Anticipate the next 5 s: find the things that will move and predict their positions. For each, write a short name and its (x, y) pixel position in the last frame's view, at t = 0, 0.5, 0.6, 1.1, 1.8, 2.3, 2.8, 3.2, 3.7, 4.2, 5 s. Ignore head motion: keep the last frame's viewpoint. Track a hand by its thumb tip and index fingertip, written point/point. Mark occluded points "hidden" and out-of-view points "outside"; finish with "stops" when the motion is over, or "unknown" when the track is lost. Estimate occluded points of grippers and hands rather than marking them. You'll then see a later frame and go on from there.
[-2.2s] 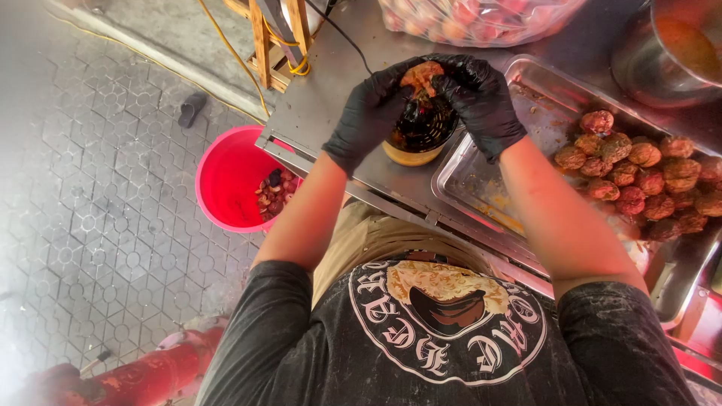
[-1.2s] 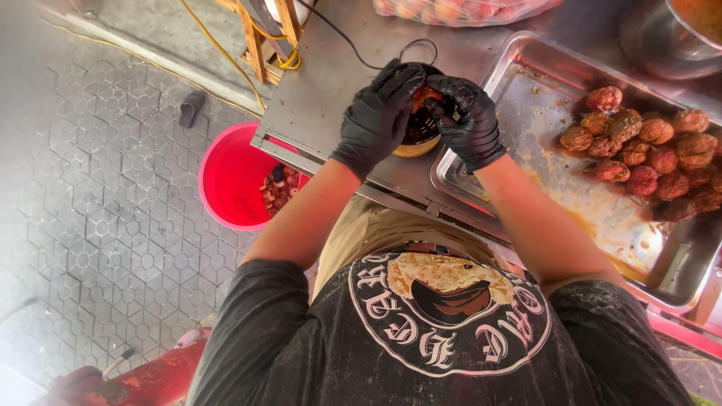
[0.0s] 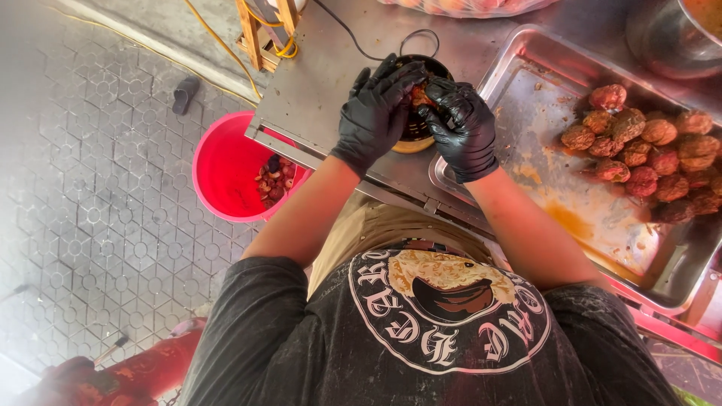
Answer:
orange-red passion fruit: (420, 96) (415, 89) (409, 89) (398, 88) (402, 89) (401, 88) (401, 86) (401, 84) (397, 83) (440, 40) (218, 124)
left hand: (402, 107)/(419, 74) (397, 101)/(415, 68) (392, 97)/(408, 64) (386, 92)/(394, 64) (389, 95)/(399, 68) (382, 99)/(398, 67) (386, 101)/(401, 66) (379, 100)/(388, 60) (379, 97)/(381, 53) (390, 84)/(396, 54) (202, 131)/(214, 125)
right hand: (423, 112)/(431, 91) (424, 105)/(425, 85) (421, 94)/(422, 77) (405, 90)/(400, 70) (414, 92)/(410, 78) (415, 96)/(410, 77) (414, 98)/(408, 79) (412, 91)/(408, 73) (414, 98)/(402, 69) (470, 26)/(452, 16) (583, 72)/(592, 84)

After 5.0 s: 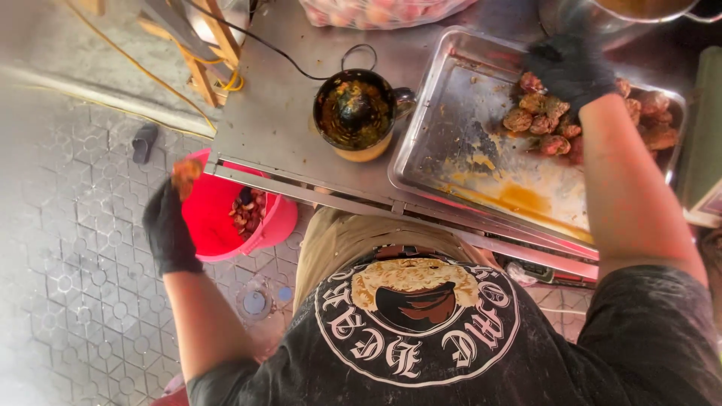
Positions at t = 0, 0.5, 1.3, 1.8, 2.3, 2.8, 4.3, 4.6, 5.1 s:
red passion fruit: (532, 82) (527, 66) (346, 94) (359, 113) (359, 112) (356, 124) (355, 123) (348, 118) (325, 121)
left hand: (170, 184)/(182, 175) (239, 139)/(236, 115) (358, 97)/(366, 70) (355, 113)/(371, 83) (352, 107)/(363, 80) (351, 123)/(363, 93) (360, 126)/(363, 101) (348, 113)/(355, 91) (338, 122)/(335, 94)
right hand: (524, 62)/(534, 72) (518, 76)/(546, 52) (382, 97)/(370, 66) (398, 110)/(383, 93) (379, 109)/(375, 96) (380, 125)/(373, 103) (376, 127)/(372, 110) (376, 120)/(366, 97) (368, 118)/(341, 97)

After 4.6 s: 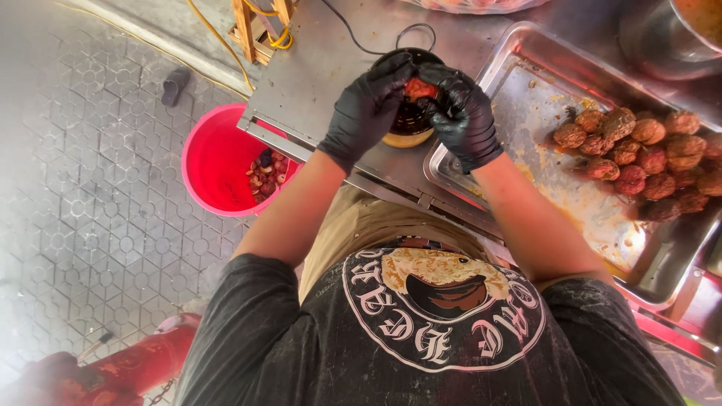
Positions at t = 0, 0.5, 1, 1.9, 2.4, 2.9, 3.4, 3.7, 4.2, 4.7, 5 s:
red passion fruit: (420, 89) (398, 87) (395, 91) (393, 94) (394, 95) (395, 96) (391, 86) (380, 48) (202, 142) hidden hidden
mottled brown passion fruit: (618, 124) (618, 124) (618, 124) (618, 124) (618, 124) (618, 124) (618, 124) (618, 124) (618, 124) (623, 127) (500, 84)
left hand: (398, 90)/(412, 68) (386, 97)/(390, 67) (382, 100)/(387, 71) (388, 109)/(385, 80) (386, 111)/(388, 78) (388, 116)/(386, 81) (376, 103)/(384, 74) (347, 53)/(352, 42) (191, 149)/(202, 161) (240, 99)/(234, 81) (419, 116)/(416, 70)
right hand: (426, 103)/(424, 76) (419, 99)/(399, 71) (412, 104)/(397, 78) (412, 106)/(393, 74) (408, 103)/(393, 74) (408, 110)/(394, 73) (405, 84)/(391, 68) (405, 24)/(396, 11) (650, 36)/(636, 29) (608, 145)/(613, 126) (488, 102)/(512, 78)

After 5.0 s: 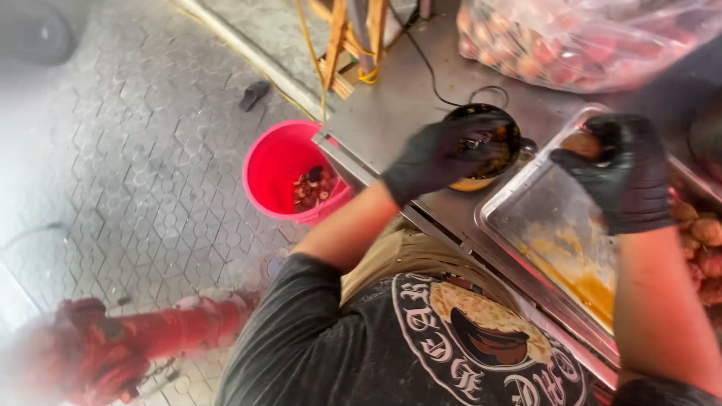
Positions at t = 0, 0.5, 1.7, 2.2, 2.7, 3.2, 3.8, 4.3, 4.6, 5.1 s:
mottled brown passion fruit: (581, 147) (502, 130) (507, 138) (510, 136) (512, 133) (509, 131) (515, 122) (490, 129) (483, 132) (475, 136)
left hand: (491, 159)/(499, 119) (496, 132)/(510, 113) (476, 146)/(507, 115) (477, 143)/(506, 119) (481, 143)/(504, 123) (481, 143)/(500, 124) (476, 145)/(499, 125) (455, 145)/(477, 112) (458, 138)/(471, 117) (464, 151)/(466, 129)
right hand: (552, 163)/(580, 147) (527, 142)/(525, 118) (516, 154)/(509, 135) (519, 152)/(511, 123) (513, 137)/(510, 117) (512, 139)/(508, 122) (508, 135)/(503, 111) (497, 139)/(495, 116) (485, 138)/(484, 119) (493, 148)/(488, 126)

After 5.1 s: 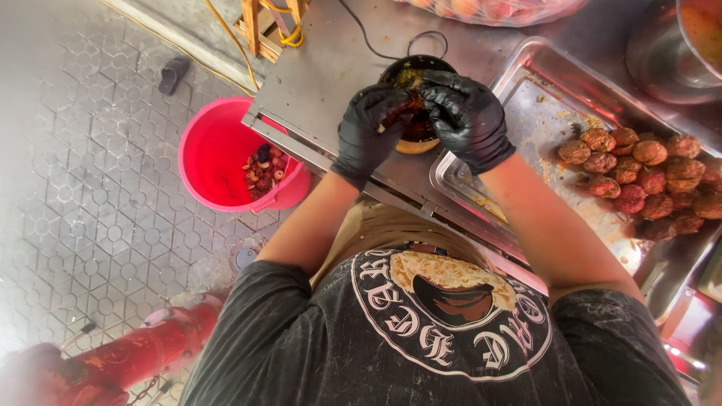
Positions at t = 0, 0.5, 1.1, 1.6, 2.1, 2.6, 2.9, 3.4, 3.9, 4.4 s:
mottled brown passion fruit: (407, 106) (406, 118) (421, 100) (423, 101) (422, 91) (433, 89) (462, 76) (406, 64) (233, 153) hidden
wrinkled orange-brown passion fruit: (574, 152) (574, 152) (574, 152) (574, 152) (574, 152) (574, 152) (574, 152) (574, 152) (576, 137) (542, 68)
left hand: (406, 119)/(403, 96) (409, 129)/(404, 106) (425, 129)/(416, 113) (424, 130)/(418, 113) (431, 123)/(417, 116) (419, 117)/(403, 106) (411, 112)/(393, 91) (421, 74)/(410, 25) (238, 169)/(204, 140) (378, 89)/(374, 48)
right hand: (434, 111)/(424, 89) (427, 107)/(408, 87) (432, 105)/(421, 86) (424, 101)/(419, 88) (426, 101)/(421, 85) (447, 103)/(443, 86) (471, 76)/(484, 54) (456, 51)/(437, 36) (563, 146)/(562, 115) (530, 86)/(543, 54)

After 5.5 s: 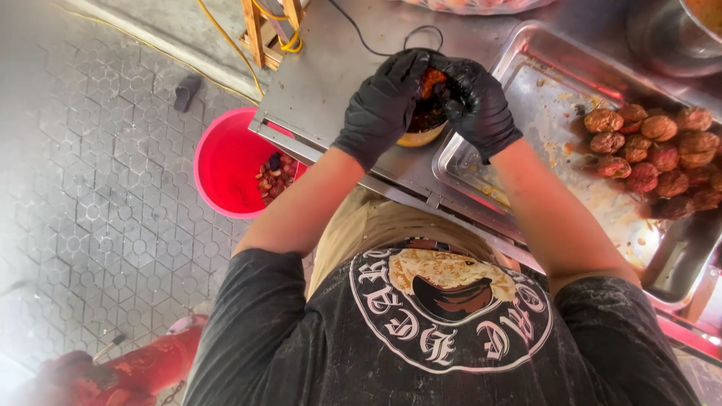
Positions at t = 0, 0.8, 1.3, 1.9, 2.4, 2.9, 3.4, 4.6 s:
wrinkled orange-brown passion fruit: (433, 81) (432, 89) (434, 86) (433, 85) (401, 100) (401, 111) (405, 102) (406, 100)
left hand: (410, 101)/(425, 61) (414, 106)/(428, 69) (415, 108)/(429, 71) (411, 113)/(431, 71) (395, 122)/(391, 83) (398, 129)/(393, 100) (399, 135)/(400, 107) (406, 136)/(405, 113)
right hand: (451, 99)/(440, 72) (439, 94)/(431, 77) (440, 92)/(429, 73) (447, 85)/(433, 65) (421, 105)/(405, 72) (408, 109)/(395, 80) (427, 112)/(407, 75) (430, 111)/(412, 84)

